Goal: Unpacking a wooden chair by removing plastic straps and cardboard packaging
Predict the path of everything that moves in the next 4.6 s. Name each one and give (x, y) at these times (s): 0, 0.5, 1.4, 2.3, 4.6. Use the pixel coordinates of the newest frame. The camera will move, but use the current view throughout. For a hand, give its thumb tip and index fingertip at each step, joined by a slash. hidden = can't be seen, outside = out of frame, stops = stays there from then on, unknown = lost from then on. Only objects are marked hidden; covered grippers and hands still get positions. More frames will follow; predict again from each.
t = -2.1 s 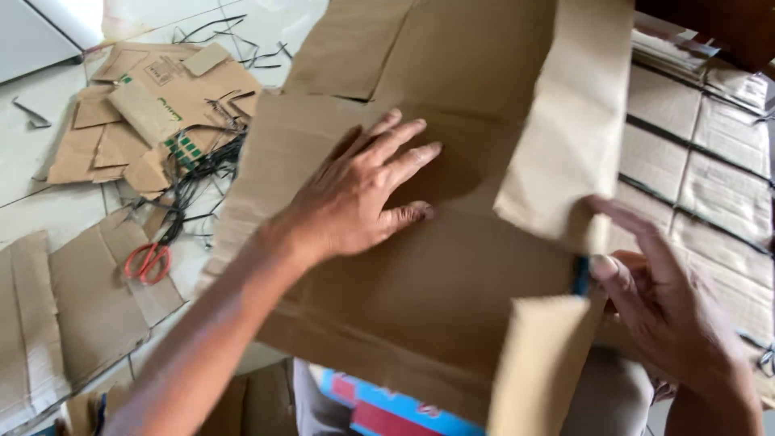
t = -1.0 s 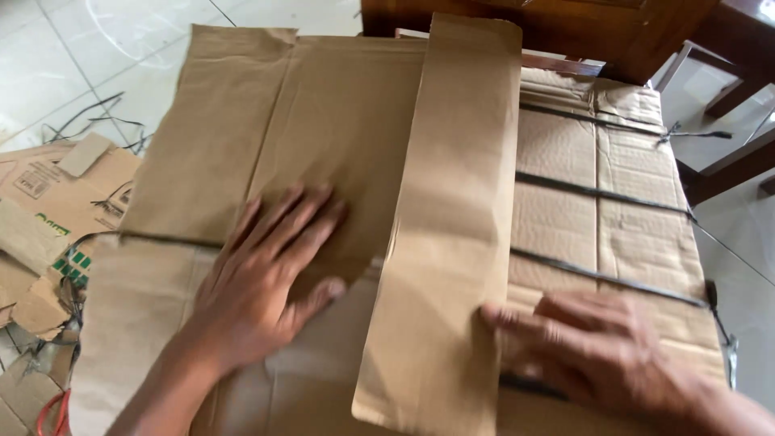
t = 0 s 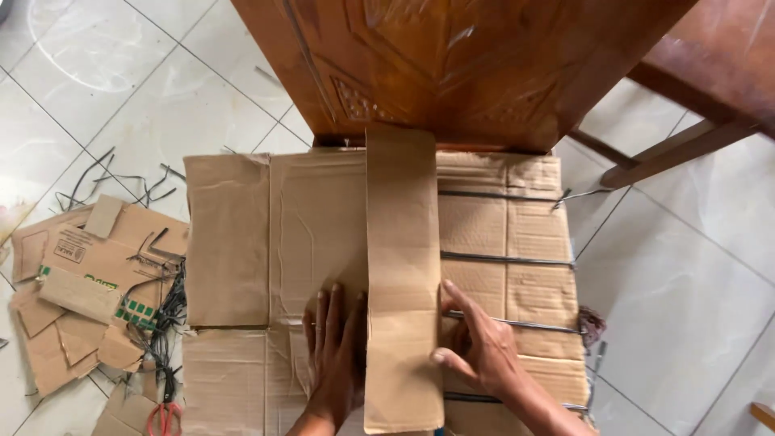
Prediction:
large folded brown cardboard sheet: (333, 309) (327, 325) outside hidden hidden
left hand: (387, 347)/(359, 296) (364, 337)/(371, 294) outside unknown
right hand: (430, 355)/(451, 284) (434, 318)/(449, 287) outside unknown

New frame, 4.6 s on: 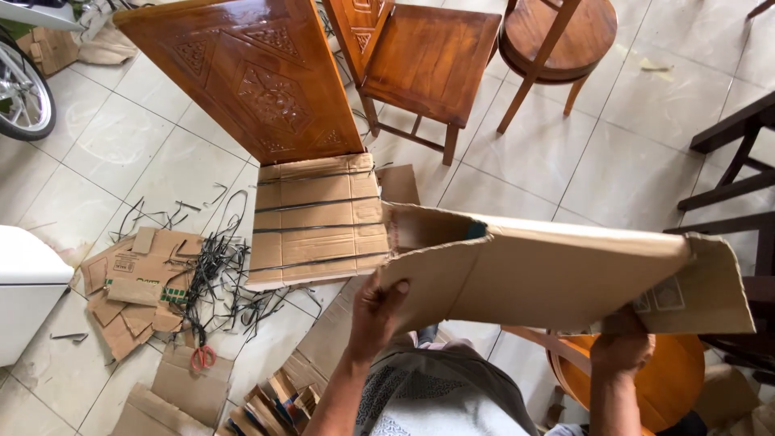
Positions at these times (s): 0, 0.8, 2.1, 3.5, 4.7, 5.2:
large folded brown cardboard sheet: (557, 276) (513, 296) (500, 250) (444, 52) (296, 50) (303, 51)
left hand: (407, 289)/(408, 278) (397, 303)/(398, 283) (385, 275)/(404, 256) (329, 186)/(328, 182) (219, 180)/(241, 191) (223, 126)/(200, 130)
right hand: (620, 319)/(621, 310) (643, 310)/(601, 286) (590, 309)/(586, 271) (570, 53)/(540, 43) outside/(366, 9) (410, 16)/(402, 38)

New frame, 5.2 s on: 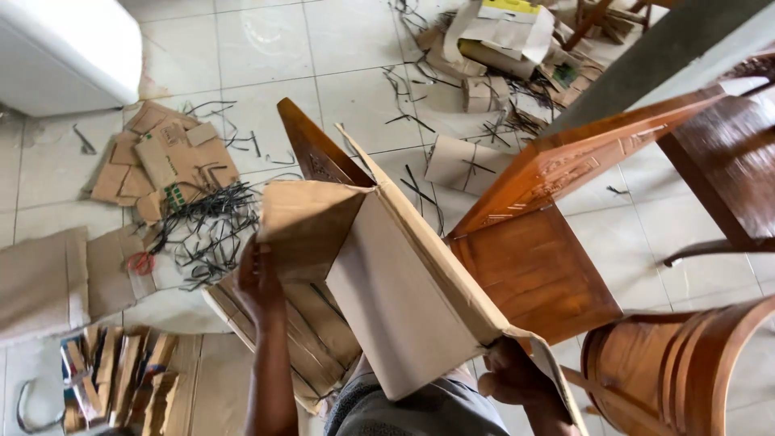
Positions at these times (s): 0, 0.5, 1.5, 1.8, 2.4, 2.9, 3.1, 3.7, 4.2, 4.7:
large folded brown cardboard sheet: (394, 272) (395, 237) (377, 224) (371, 221) (370, 229) (383, 224) (390, 219) (407, 199) (396, 192) (398, 197)
left hand: (269, 249)/(252, 230) (456, 338)/(400, 305) (416, 343)/(406, 322) (406, 332)/(373, 323) (394, 368)/(388, 362) (401, 364)/(391, 349) (425, 340)/(423, 330) (459, 299)/(448, 292) (467, 280)/(425, 245) (466, 263)/(422, 237)
right hand: (488, 381)/(478, 352) (464, 308)/(471, 320) (468, 278)/(462, 281) (464, 289)/(466, 291) (480, 290)/(471, 247) (477, 288)/(485, 242) (486, 279)/(495, 238) (463, 272)/(484, 239) (462, 265)/(466, 242) (518, 304)/(516, 296)

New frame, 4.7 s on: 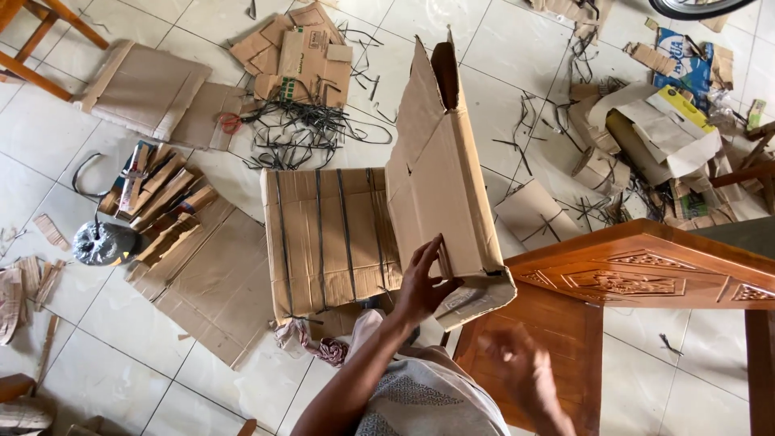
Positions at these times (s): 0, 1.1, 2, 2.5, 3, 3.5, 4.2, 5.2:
large folded brown cardboard sheet: (442, 188) (458, 197) (451, 190) (455, 171) (448, 171) (446, 164) (458, 154) (486, 150)
left hand: (463, 281)/(440, 235) (443, 309)/(456, 292) (463, 336)/(471, 312) (463, 343)/(470, 313) (429, 314)/(429, 302) (447, 287)/(430, 252) (414, 315)/(391, 290) (326, 422)/(329, 416)
right hand: (483, 345)/(486, 337) (506, 318)/(507, 279) (503, 287)/(507, 279) (539, 291)/(535, 266) (494, 279)/(481, 264) (447, 254)/(463, 241) (450, 272)/(464, 253) (424, 320)/(435, 313)

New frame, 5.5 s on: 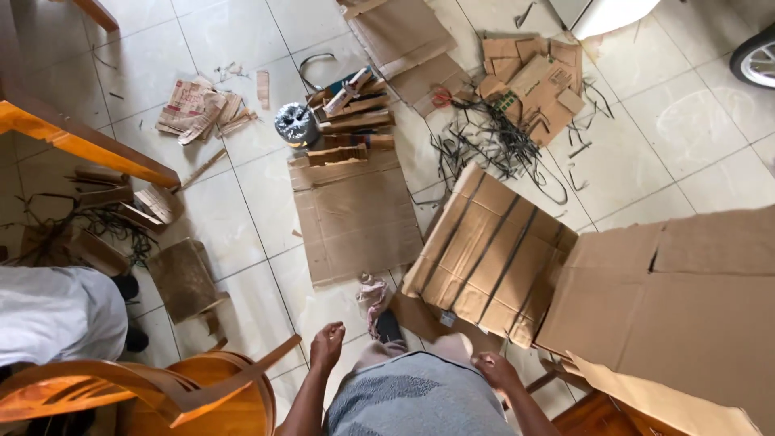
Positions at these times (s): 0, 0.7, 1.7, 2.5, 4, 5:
left hand: (342, 328)/(342, 325) (338, 352)/(336, 354) (287, 186)/(287, 192) (367, 124)/(370, 123) (411, 84)/(409, 88) (474, 129)/(474, 126)
right hand: (473, 360)/(478, 359) (468, 315)/(475, 320) (405, 226)/(408, 234) (405, 217)/(403, 225) (444, 144)/(444, 149) (448, 157)/(453, 158)

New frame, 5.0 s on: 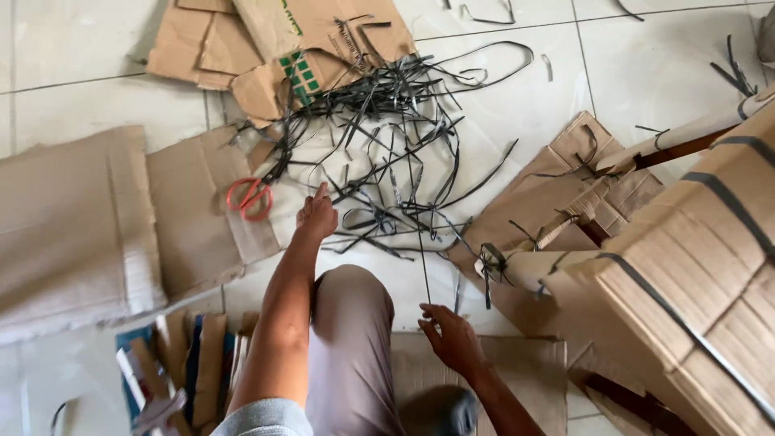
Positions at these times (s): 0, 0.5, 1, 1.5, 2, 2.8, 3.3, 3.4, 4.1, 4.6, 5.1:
black plastic strap: (343, 196) (356, 220) (456, 344) (409, 295) (494, 360) hidden hidden hidden hidden hidden hidden
left hand: (334, 214)/(326, 211) (366, 214)/(365, 209) (453, 343)/(460, 334) (349, 173)/(334, 201) (556, 419)/(544, 415) unknown
right hand: (423, 324)/(423, 307) (440, 324)/(440, 313) (516, 316)/(504, 311) (503, 367)/(501, 369) (513, 395)/(510, 365) outside unknown

